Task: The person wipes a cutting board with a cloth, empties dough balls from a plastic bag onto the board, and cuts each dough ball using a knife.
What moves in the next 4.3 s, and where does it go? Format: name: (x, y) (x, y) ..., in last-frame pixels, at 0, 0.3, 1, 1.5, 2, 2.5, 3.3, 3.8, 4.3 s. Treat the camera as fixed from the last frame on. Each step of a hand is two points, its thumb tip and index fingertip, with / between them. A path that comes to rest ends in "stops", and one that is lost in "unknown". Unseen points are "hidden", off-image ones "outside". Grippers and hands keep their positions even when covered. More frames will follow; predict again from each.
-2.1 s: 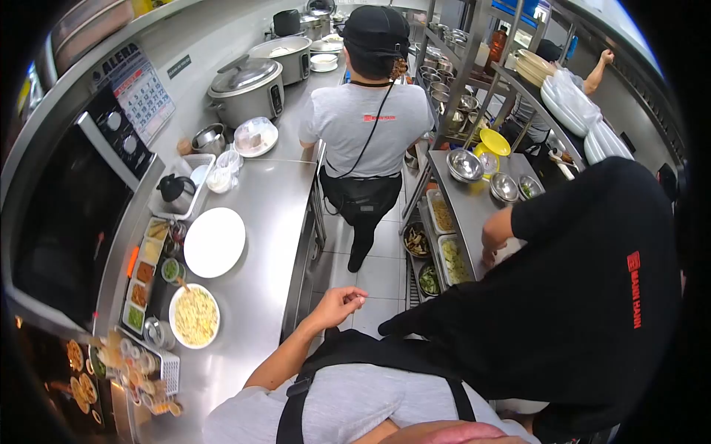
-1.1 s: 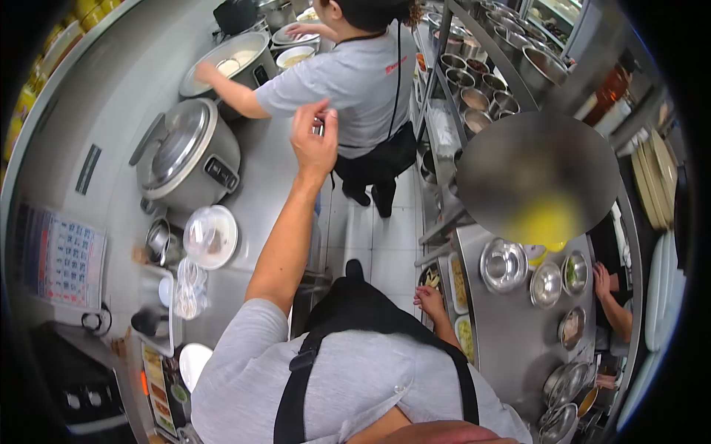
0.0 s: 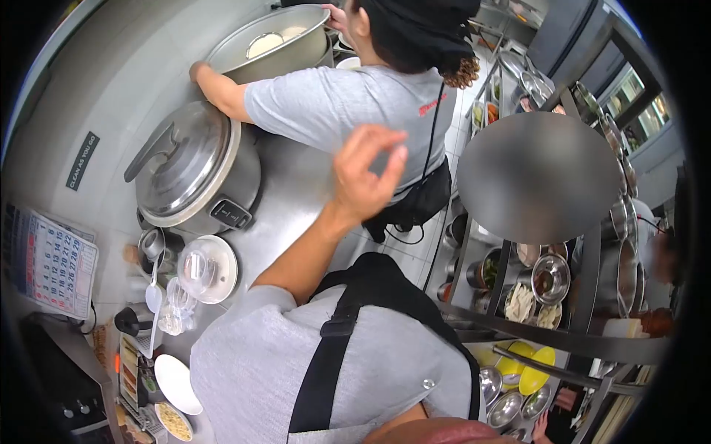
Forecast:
left hand: (400, 151)/(403, 140) (411, 223)/(418, 207) (409, 177)/(414, 162) (440, 139)/(441, 133) (431, 67)/(434, 65) (449, 43)/(450, 43) (453, 10)/(453, 10) (464, 10)/(465, 11) (468, 9)/(468, 9)
right hand: (417, 307)/(416, 307) (415, 294)/(414, 295) (430, 281)/(429, 283) (439, 215)/(438, 218) (456, 157)/(455, 161) (449, 116)/(448, 118) (459, 56)/(457, 58) (473, 56)/(472, 58) (484, 49)/(483, 50)

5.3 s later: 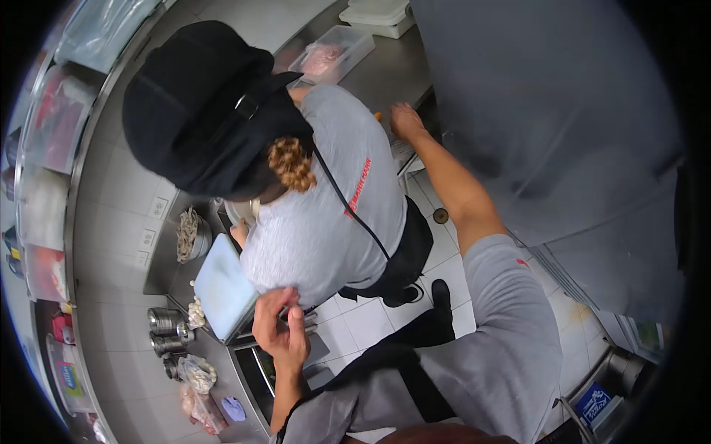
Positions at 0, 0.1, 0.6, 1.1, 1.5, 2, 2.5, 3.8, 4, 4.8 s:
chef's knife with yellow handle: (377, 117) (369, 115) (368, 104) (481, 274) (340, 357) (195, 334) (176, 285) (180, 270) (178, 288) (187, 294)
blue-purple cloth: (233, 408) (233, 408) (233, 408) (233, 408) (233, 408) (220, 381) (207, 285) (236, 276) (229, 305) (197, 298)
left hand: (295, 306)/(289, 290) (302, 294)/(291, 280) (304, 280)/(290, 270) (261, 345)/(243, 331) (236, 391)/(230, 384) (223, 384)/(217, 382) (215, 282)/(209, 277) (229, 290)/(229, 282) (206, 314)/(206, 305) (177, 310)/(176, 304)
right hand: (393, 119)/(390, 110) (381, 114)/(378, 107) (384, 120)/(382, 118) (483, 289)/(490, 279) (366, 362)/(376, 363) (224, 347)/(226, 345) (197, 298)/(196, 296) (202, 289)/(201, 284) (193, 299)/(183, 287) (203, 303)/(205, 297)

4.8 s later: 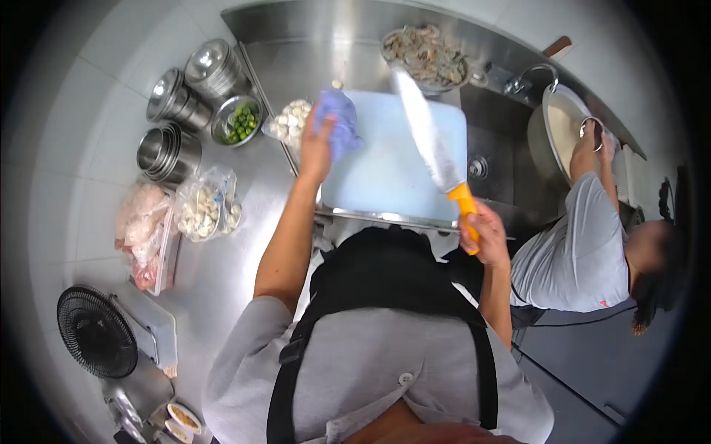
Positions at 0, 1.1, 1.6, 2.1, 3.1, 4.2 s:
chef's knife with yellow handle: (435, 155) (395, 140) (399, 149) (393, 141) (394, 149) (380, 158)
blue-purple cloth: (338, 120) (245, 233) stops
single white dough ball: (337, 83) (337, 83) (337, 83) (348, 103) (374, 153) (371, 151)
left hand: (330, 119)/(327, 105) (288, 162)/(274, 151) (338, 131)/(334, 122) (338, 84)/(336, 78) (371, 159)/(371, 152) (365, 153)/(364, 150)
right hand: (470, 212)/(459, 196) (416, 185)/(417, 164) (436, 87)/(435, 66) (416, 181)/(424, 169) (406, 181)/(415, 178) (397, 190)/(407, 189)

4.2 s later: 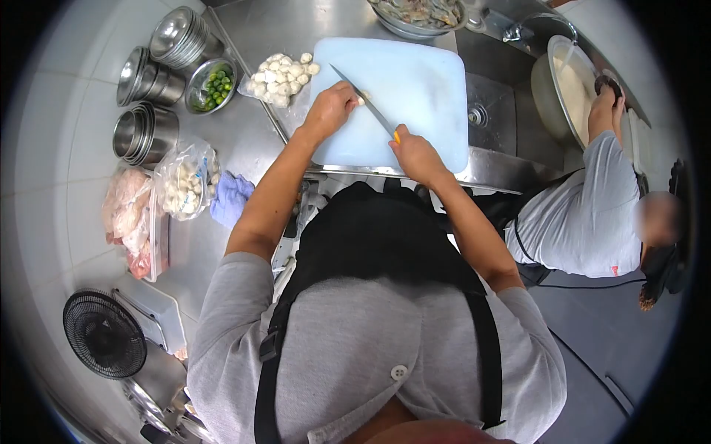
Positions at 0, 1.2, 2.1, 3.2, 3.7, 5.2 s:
chef's knife with yellow handle: (371, 108) (402, 98) (402, 98) (402, 98) hidden hidden
large clear bag of cut dough pieces: (185, 181) (185, 181) (166, 192) (186, 181) (135, 200) (222, 165)
single white dough ball: (360, 101) (175, 213) (209, 225) hidden hidden hidden
left hand: (353, 104)/(352, 100) (176, 209)/(170, 207) (133, 240)/(138, 235) (143, 209)/(142, 206) (90, 211)/(92, 199) (197, 179)/(183, 164)
right hand: (392, 143)/(403, 140) (207, 208)/(198, 202) (134, 136)/(141, 140) (224, 151)/(227, 141) (89, 137)/(97, 150) (247, 99)/(250, 79)

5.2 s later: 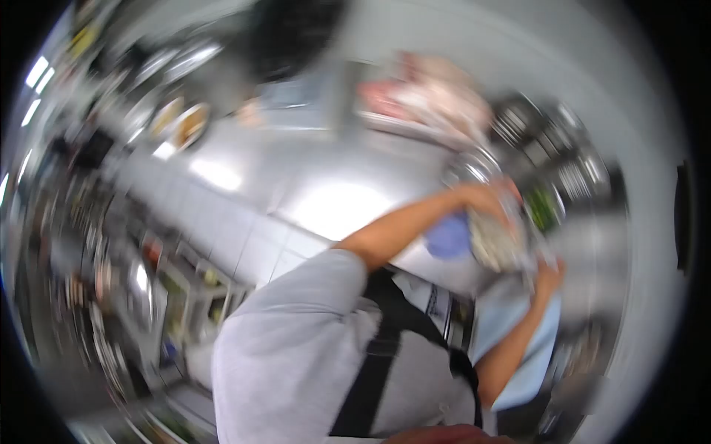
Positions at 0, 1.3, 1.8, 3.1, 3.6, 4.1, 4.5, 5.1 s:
left hand: (503, 222)/(511, 201) (369, 247)/(364, 228) (379, 263)/(374, 241) (387, 260)/(385, 239) (387, 260)/(387, 239) (387, 261)/(386, 241) (383, 260)/(383, 241) (381, 261)/(381, 242)
right hand: (539, 259)/(550, 258) (571, 345)/(573, 340) (570, 348)/(571, 343) (564, 361)/(565, 360) (564, 359)/(568, 358) (567, 356)/(573, 354) (572, 356)/(580, 352) (576, 356)/(585, 352)

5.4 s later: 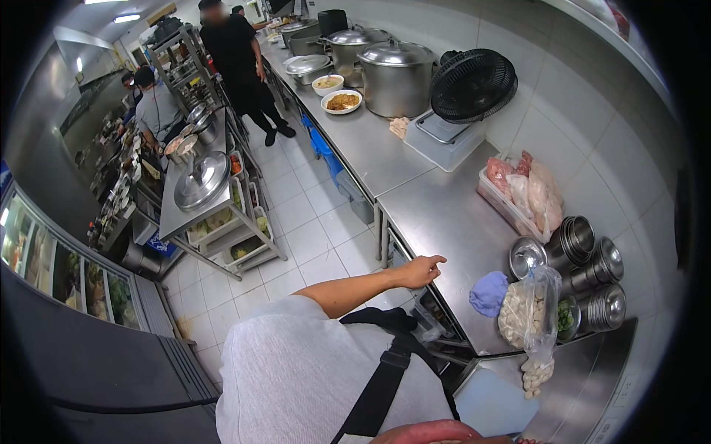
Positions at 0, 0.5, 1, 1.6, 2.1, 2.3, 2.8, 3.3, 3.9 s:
chef's knife with yellow handle: hidden hidden (484, 441) (485, 442) (485, 443) (484, 443) outside (501, 410) (489, 405)
small clear bag of dough balls: (537, 376) (537, 376) (537, 376) (537, 379) (557, 370) (547, 383) (499, 423) (502, 421) (502, 415)
left hand: (437, 272)/(444, 260) (471, 288)/(482, 277) (522, 348)/(529, 347) (524, 377)/(547, 381) (562, 368)/(567, 364) (558, 376)/(563, 377) (503, 409)/(513, 398) (506, 393)/(501, 390) (502, 385)/(497, 387)
right hand: outside outside/(543, 443) outside (448, 440)/outside (449, 440)/outside (448, 443)/outside outside (471, 426)/(469, 428) (460, 419)/(459, 426)

